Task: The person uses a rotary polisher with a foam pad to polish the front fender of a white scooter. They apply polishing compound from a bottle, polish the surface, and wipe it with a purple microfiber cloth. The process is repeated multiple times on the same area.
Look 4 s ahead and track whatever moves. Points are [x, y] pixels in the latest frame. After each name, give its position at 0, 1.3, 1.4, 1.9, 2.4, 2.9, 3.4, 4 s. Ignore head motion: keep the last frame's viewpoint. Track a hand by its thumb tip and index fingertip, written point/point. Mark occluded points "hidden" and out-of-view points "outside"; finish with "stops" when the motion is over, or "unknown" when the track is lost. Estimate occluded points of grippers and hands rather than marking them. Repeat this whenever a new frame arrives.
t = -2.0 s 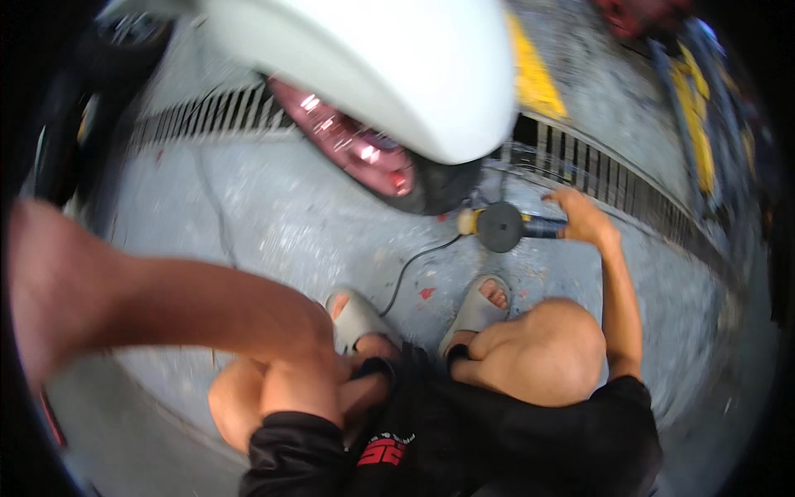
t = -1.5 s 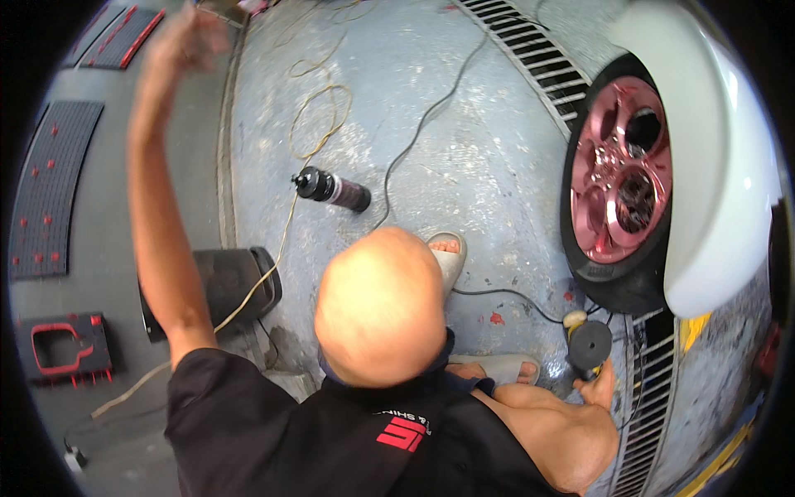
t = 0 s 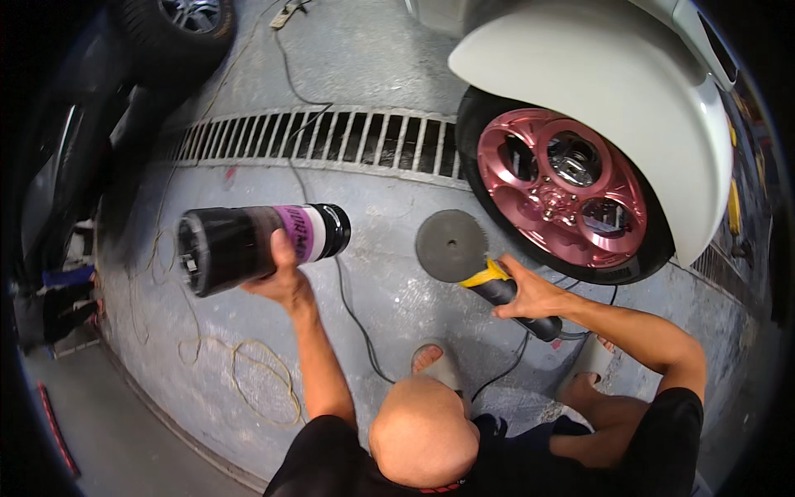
black and yellow rotary polisher with foam pad: [487, 280] [481, 296] [483, 301] [474, 300] [461, 295] [470, 291] [473, 288] [482, 290]
black polishing compound bottle with purple label: [265, 242] outside hidden [303, 204] [360, 183] [378, 171] [372, 242] [332, 216]
right hand: [495, 317]/[495, 267] [486, 326]/[492, 281] [484, 329]/[491, 287] [470, 329]/[481, 291] [460, 325]/[472, 283] [468, 321]/[480, 280] [467, 317]/[482, 278] [472, 322]/[489, 285]

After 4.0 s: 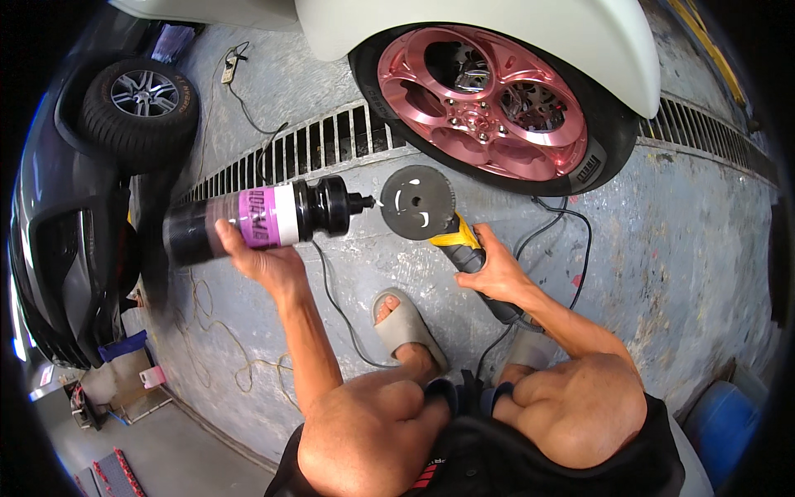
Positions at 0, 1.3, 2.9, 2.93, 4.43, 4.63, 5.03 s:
black and yellow rotary polisher with foam pad: [461, 242] [307, 130] [725, 242] [715, 239] [521, 73] [463, 64] [367, 62]
black polishing compound bottle with purple label: [261, 219] [344, 217] stops
left hand: [219, 229]/[231, 204] [304, 167]/[345, 101] [717, 325]/[725, 218] [708, 325]/[715, 216] [541, 156]/[521, 72] [470, 135]/[483, 75] [308, 111]/[413, 49]
right hand: [459, 279]/[470, 235] [361, 151]/[338, 193] [612, 323]/[613, 285] [606, 324]/[607, 288] [485, 236]/[503, 168] [465, 224]/[482, 163] [416, 208]/[442, 139]

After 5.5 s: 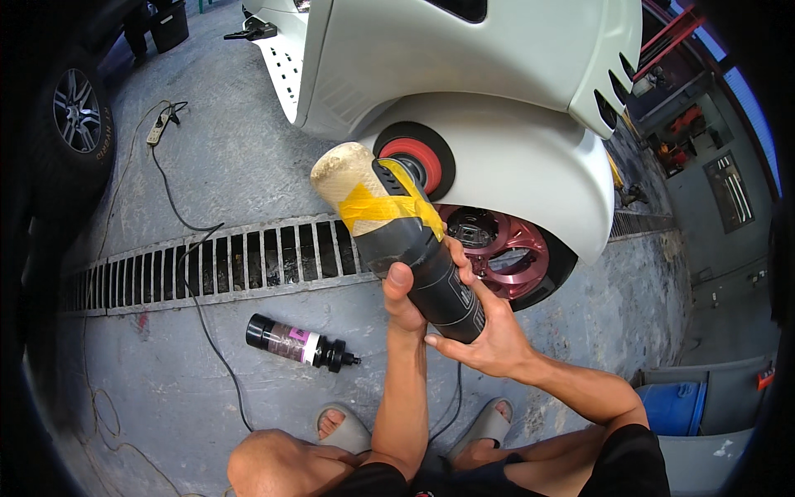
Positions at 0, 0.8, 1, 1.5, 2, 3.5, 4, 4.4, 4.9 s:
black and yellow rotary polisher with foam pad: [395, 230] [355, 238] [349, 238] [354, 236] [385, 234] [499, 232] [481, 220] [500, 234] [515, 260]
left hand: [383, 270]/[442, 225] [315, 266]/[387, 223] [308, 265]/[381, 221] [311, 263]/[385, 222] [351, 264]/[422, 221] [522, 287]/[523, 230] [474, 265]/[512, 220] [524, 290]/[532, 237] [556, 316]/[540, 258]
right hand: [432, 341]/[449, 285] [391, 339]/[420, 282] [384, 339]/[415, 282] [389, 336]/[418, 282] [425, 336]/[447, 280] [486, 342]/[498, 290] [483, 342]/[496, 285] [495, 346]/[504, 295] [501, 353]/[508, 310]

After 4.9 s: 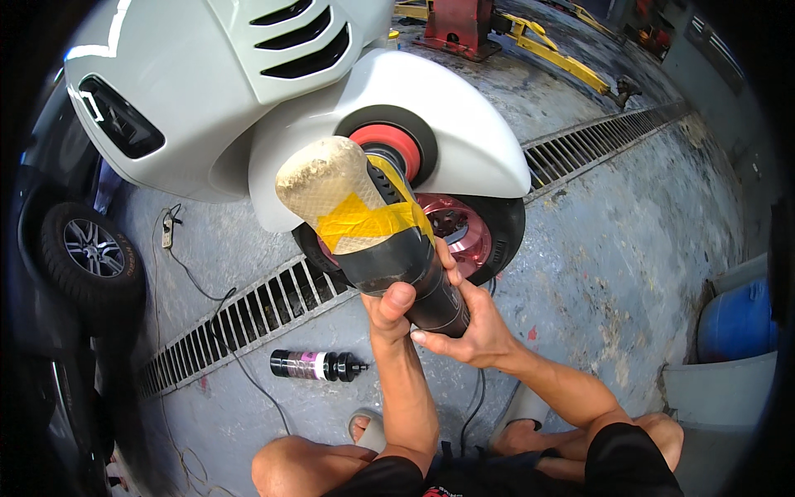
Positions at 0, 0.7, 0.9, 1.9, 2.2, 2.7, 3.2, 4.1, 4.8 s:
black and yellow rotary polisher with foam pad: [380, 241] [427, 246] [438, 253] [499, 263] [519, 265] [499, 265] [441, 263] [521, 256] [564, 216]
left hand: [396, 292]/[422, 224] [466, 301]/[457, 241] [481, 302]/[467, 247] [536, 309]/[509, 250] [552, 302]/[522, 251] [529, 306]/[502, 247] [487, 313]/[469, 258] [551, 300]/[519, 249] [599, 258]/[545, 227]
right hand: [419, 337]/[427, 288] [441, 341]/[445, 298] [447, 342]/[448, 296] [479, 341]/[469, 299] [484, 337]/[475, 301] [472, 338]/[461, 300] [447, 343]/[440, 303] [472, 336]/[468, 293] [524, 334]/[505, 288]

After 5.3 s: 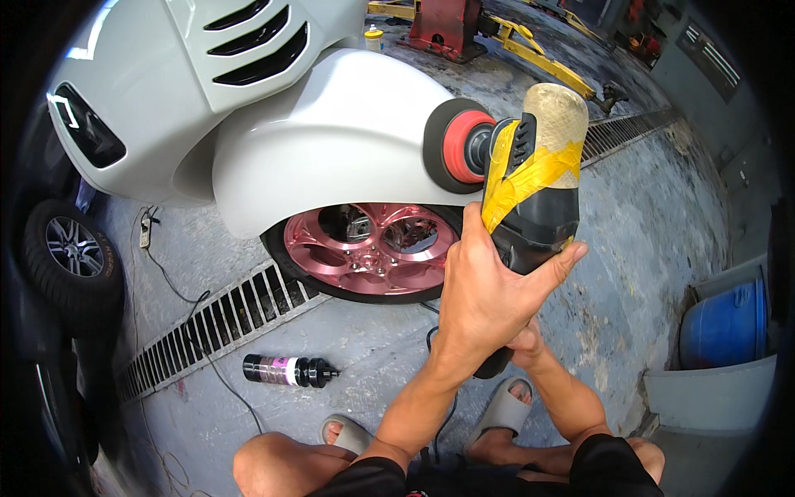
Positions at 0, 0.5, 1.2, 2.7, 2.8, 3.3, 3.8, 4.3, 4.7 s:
black and yellow rotary polisher with foam pad: [527, 196] [481, 178] [356, 200] [329, 235] [326, 235] [278, 247] [253, 265] [242, 276] [234, 278]
left hand: [574, 251]/[522, 211] [542, 235]/[493, 196] [413, 267]/[406, 223] [348, 302]/[362, 238] [341, 302]/[361, 241] [271, 299]/[318, 229] [233, 306]/[280, 248] [221, 308]/[264, 257] [216, 303]/[251, 259]
right hand: [499, 340]/[476, 275] [461, 340]/[446, 280] [380, 353]/[376, 309] [358, 342]/[359, 288] [354, 341]/[358, 284] [325, 349]/[342, 289] [306, 346]/[326, 297] [295, 343]/[310, 301] [271, 340]/[291, 300]

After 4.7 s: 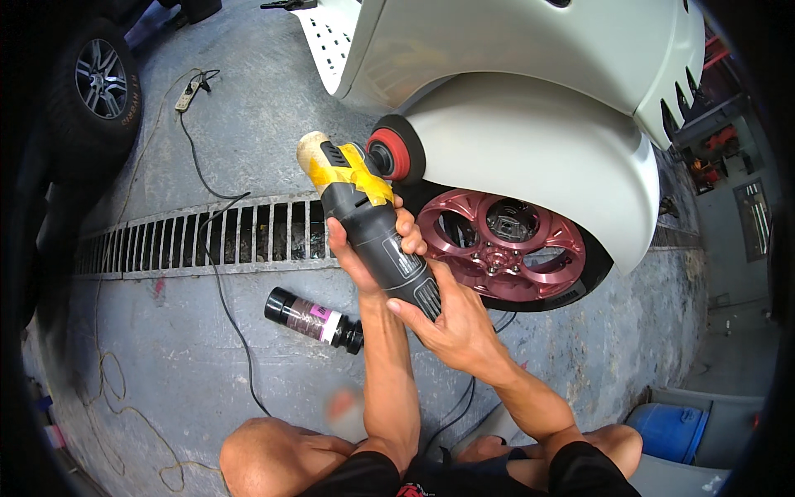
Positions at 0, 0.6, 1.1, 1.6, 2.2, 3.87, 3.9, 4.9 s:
black and yellow rotary polisher with foam pad: [364, 207] [358, 202] [367, 209] [394, 199] [438, 204] [532, 268] [534, 270] [545, 265]
left hand: [315, 224]/[396, 197] [306, 195]/[386, 183] [309, 193]/[395, 181] [325, 187]/[425, 175] [384, 216]/[479, 191] [566, 337]/[559, 270] stops
right hand: [395, 305]/[422, 265] [384, 294]/[421, 243] [407, 303]/[438, 248] [445, 314]/[464, 254] [474, 340]/[498, 260] [506, 353]/[534, 316] [509, 353]/[535, 315] [521, 346]/[531, 308]

